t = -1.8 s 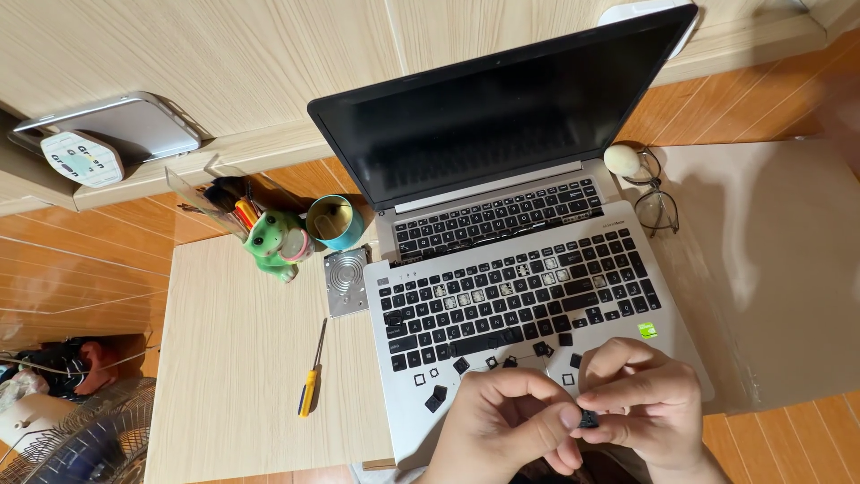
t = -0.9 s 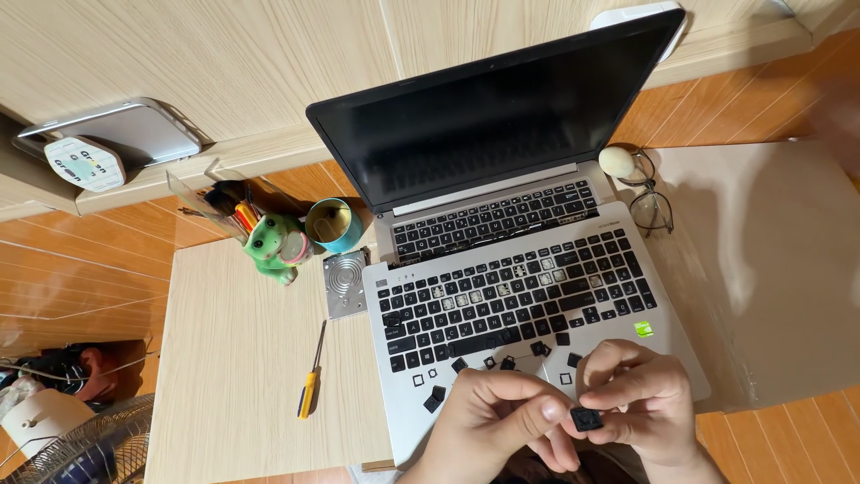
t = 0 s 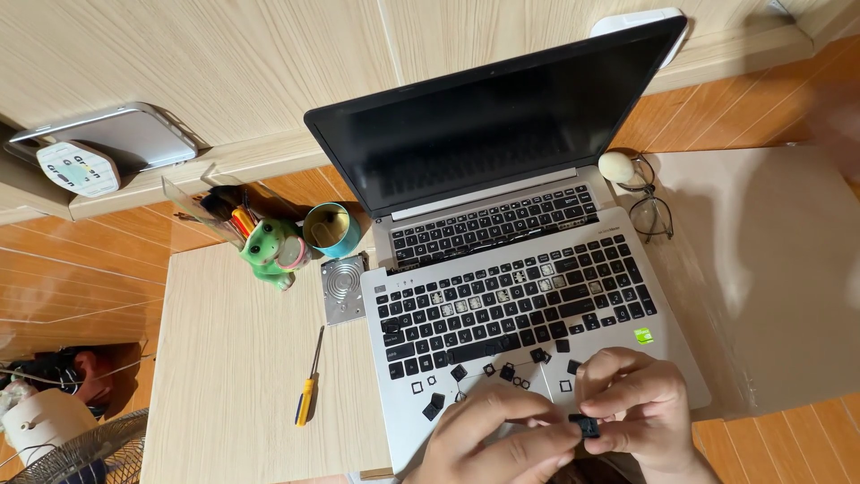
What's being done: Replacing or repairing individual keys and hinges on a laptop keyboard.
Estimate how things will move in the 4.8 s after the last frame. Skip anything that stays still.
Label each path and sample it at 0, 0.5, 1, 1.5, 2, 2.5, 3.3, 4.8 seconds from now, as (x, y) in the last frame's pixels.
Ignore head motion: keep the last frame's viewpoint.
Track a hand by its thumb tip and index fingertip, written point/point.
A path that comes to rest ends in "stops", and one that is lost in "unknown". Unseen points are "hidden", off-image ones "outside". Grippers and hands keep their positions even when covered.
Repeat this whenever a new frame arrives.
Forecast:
black square keycap: (585, 426) (586, 428) (595, 405) (608, 362) (646, 352) (634, 356) (612, 402) (607, 433)
small black plastic key hinge: (566, 386) (566, 386) (566, 386) (566, 386) hidden hidden hidden (596, 415)
left hand: (576, 459)/(571, 434) (569, 460)/(548, 413) (599, 426)/(584, 385) (564, 379)/(552, 349) (541, 376)/(551, 362) (547, 385)/(544, 364) (548, 406)/(540, 395) (580, 419)/(585, 409)
right hand: (598, 453)/(590, 406) (601, 455)/(589, 409) (609, 428)/(594, 385) (619, 388)/(615, 351) (660, 372)/(651, 339) (649, 377)/(634, 341) (631, 427)/(607, 386) (639, 425)/(597, 432)

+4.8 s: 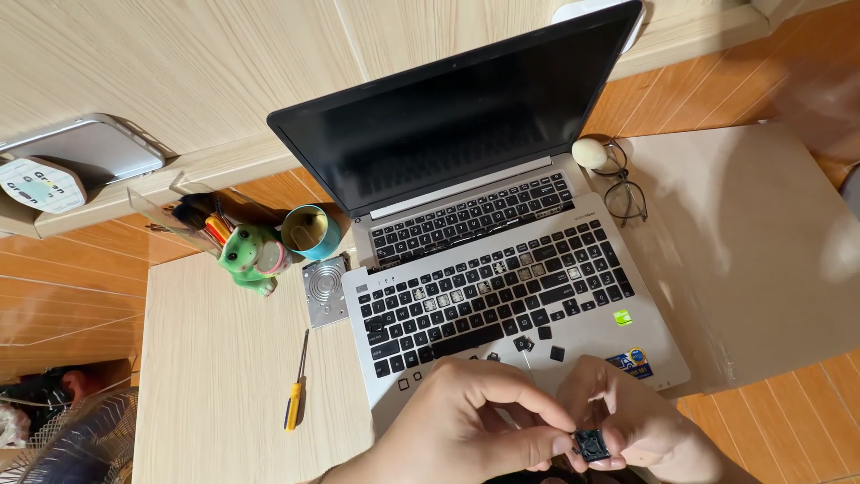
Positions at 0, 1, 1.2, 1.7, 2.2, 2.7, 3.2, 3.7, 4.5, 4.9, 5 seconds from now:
black square keycap: (591, 445) (595, 450) (588, 448) (581, 441) (576, 433) (577, 443) (572, 435) (569, 420) (559, 385) (566, 377) (565, 375)
small black plastic key hinge: (574, 438) (552, 405) (556, 413) (566, 431) (560, 428) hidden hidden hidden hidden hidden hidden
left hand: (559, 441)/(565, 429) (540, 418)/(551, 400) (536, 416)/(542, 402) (554, 438)/(563, 419) (545, 431)/(550, 417) (565, 452)/(562, 433) (558, 440)/(556, 426) (556, 427)/(553, 411) (546, 395)/(538, 386) (537, 376)/(538, 365) (542, 378)/(546, 367)
right hand: (622, 437)/(583, 443) (624, 438)/(583, 439) (619, 438)/(579, 438) (611, 431)/(578, 435) (602, 420)/(565, 422) (598, 418)/(572, 429) (594, 417)/(568, 426) (588, 403)/(568, 403) (571, 401)/(571, 389) (574, 382)/(579, 381) (572, 381)/(575, 382)

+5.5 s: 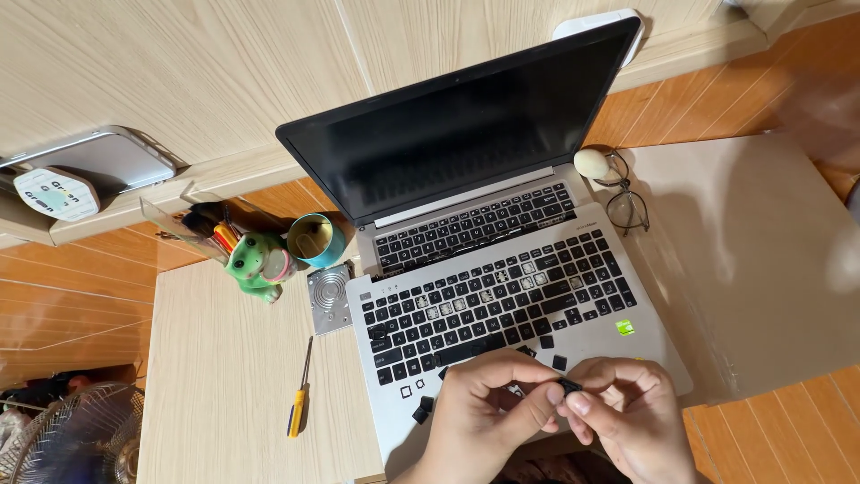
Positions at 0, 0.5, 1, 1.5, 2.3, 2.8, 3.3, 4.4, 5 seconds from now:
black square keycap: (568, 387) (576, 388) (560, 387) (547, 370) (526, 357) (515, 350) (532, 356) (574, 346) (599, 367)
left hand: (558, 394)/(562, 387) (546, 391)/(561, 392) (548, 395)/(546, 395) (545, 394)/(540, 365) (509, 369)/(508, 341) (484, 359)/(486, 348) (525, 363)/(528, 345) (502, 402)/(516, 390) (506, 392)/(509, 380)
right hand: (576, 396)/(581, 392) (588, 392)/(585, 399) (573, 397)/(564, 398) (566, 380)/(559, 375) (531, 354)/(522, 353) (524, 361)/(522, 341) (546, 358)/(541, 341) (593, 357)/(575, 333) (622, 372)/(588, 358)

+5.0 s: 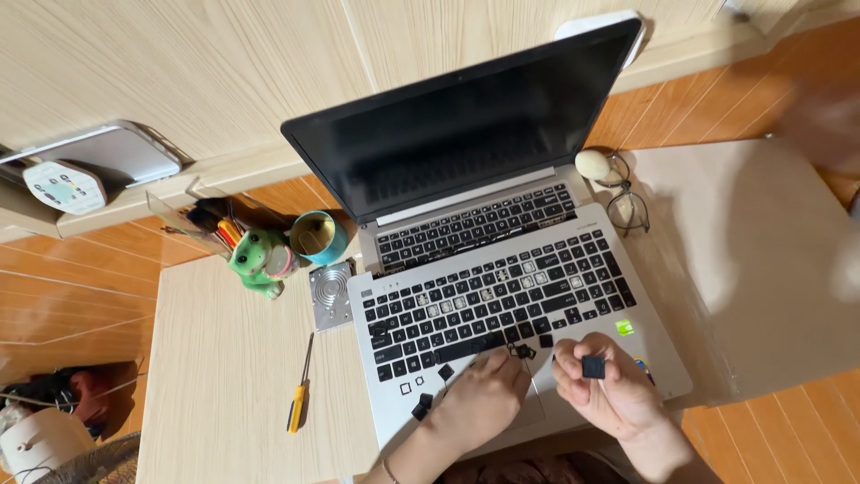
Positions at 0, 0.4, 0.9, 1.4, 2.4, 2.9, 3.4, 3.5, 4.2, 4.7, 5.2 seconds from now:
black square keycap: (593, 366) (603, 402) (604, 410) (597, 402) (579, 395) (575, 395) (571, 398) (575, 399) (570, 383) (573, 384) (564, 386)
small black plastic key hinge: hidden (511, 387) (543, 422) (570, 424) (586, 408) (578, 403) hidden hidden hidden hidden hidden
left hand: (501, 390)/(505, 379) (506, 396)/(509, 385) (528, 424)/(527, 414) (559, 430)/(554, 413) (572, 411)/(564, 397) (565, 404)/(557, 398) (563, 401)/(553, 397) (564, 401)/(552, 400) (565, 393)/(554, 394) (543, 388)/(548, 375) (554, 392)/(548, 381)
right hand: (615, 371)/(582, 356) (631, 402)/(592, 392) (637, 407)/(598, 394) (628, 392)/(594, 387) (604, 388)/(577, 376) (599, 388)/(582, 376) (600, 397)/(588, 388) (606, 401)/(591, 390) (583, 400)/(586, 385) (587, 388)/(584, 372) (570, 395)/(575, 378)

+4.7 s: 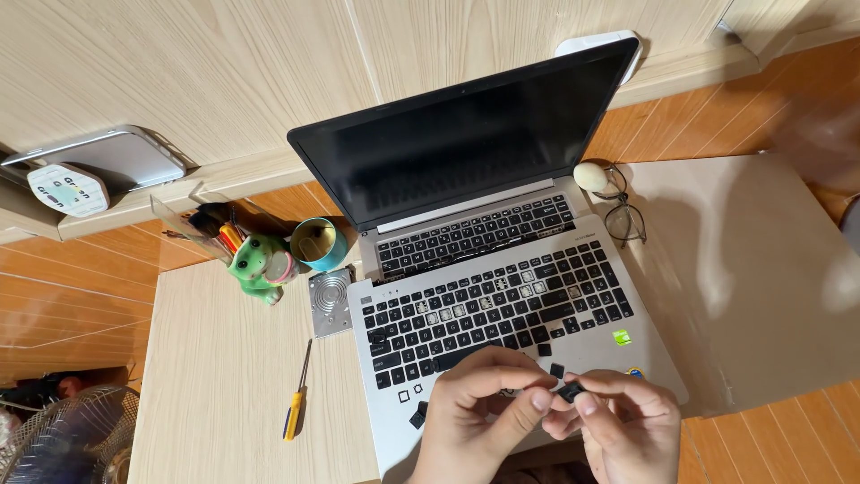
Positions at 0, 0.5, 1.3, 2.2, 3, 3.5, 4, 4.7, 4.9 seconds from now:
black square keycap: (571, 391) (563, 393) (567, 405) (567, 398) (579, 420) (577, 441) (580, 453) (579, 462) (581, 463)
left hand: (542, 394)/(548, 381) (553, 398)/(547, 388) (553, 408)/(543, 404) (551, 405)/(543, 404) (561, 423)/(556, 422) (560, 478)/(553, 439) (569, 479)/(562, 450) outside outside/(578, 475)
right hand: (585, 396)/(582, 380) (569, 403)/(573, 385) (574, 420)/(568, 406) (565, 411)/(571, 411) (578, 447)/(580, 401) (578, 466)/(577, 418) (580, 475)/(575, 429) outside/(581, 440) outside/(578, 445)

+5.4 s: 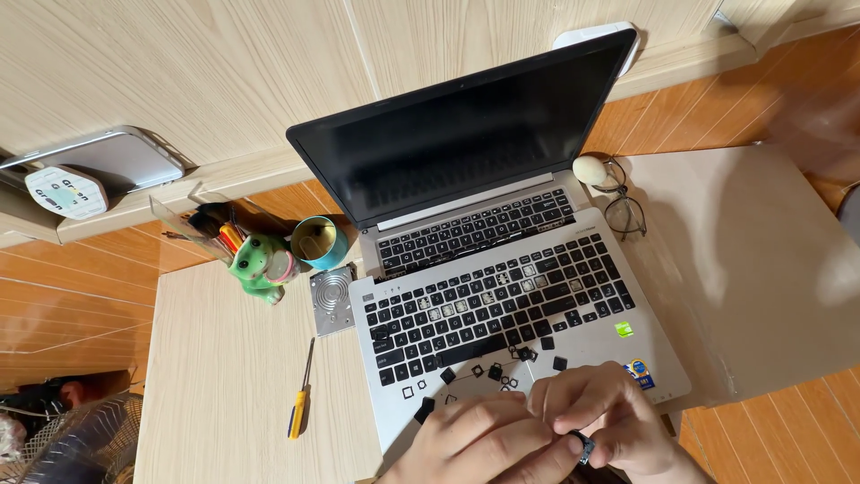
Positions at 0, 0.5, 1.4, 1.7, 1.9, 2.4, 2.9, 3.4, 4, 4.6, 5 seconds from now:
black square keycap: (582, 446) (575, 436) (607, 362) (629, 358) (632, 358) (623, 362) (590, 411) (580, 421) (575, 420) (570, 420) (565, 422)
small black plastic key hinge: hidden hidden hidden hidden hidden (520, 358) (537, 408) (535, 425) (532, 414) (532, 412) (506, 407)
left hand: (556, 458)/(571, 443) (550, 438)/(569, 435) (498, 388)/(506, 378) (494, 359)/(500, 351) (504, 354)/(510, 347) (516, 364)/(516, 359) (531, 415)/(529, 395) (529, 440)/(531, 406) (521, 426)/(525, 406) (520, 419)/(527, 404) (498, 404)/(500, 390)
right hand: (605, 464)/(566, 431) (597, 443)/(572, 421) (630, 365)/(589, 344) (652, 359)/(619, 345) (655, 360)/(623, 346) (644, 367)/(611, 352) (611, 407)/(577, 395) (602, 415)/(568, 403) (598, 413)/(563, 402) (593, 419)/(562, 404) (590, 424)/(563, 405)

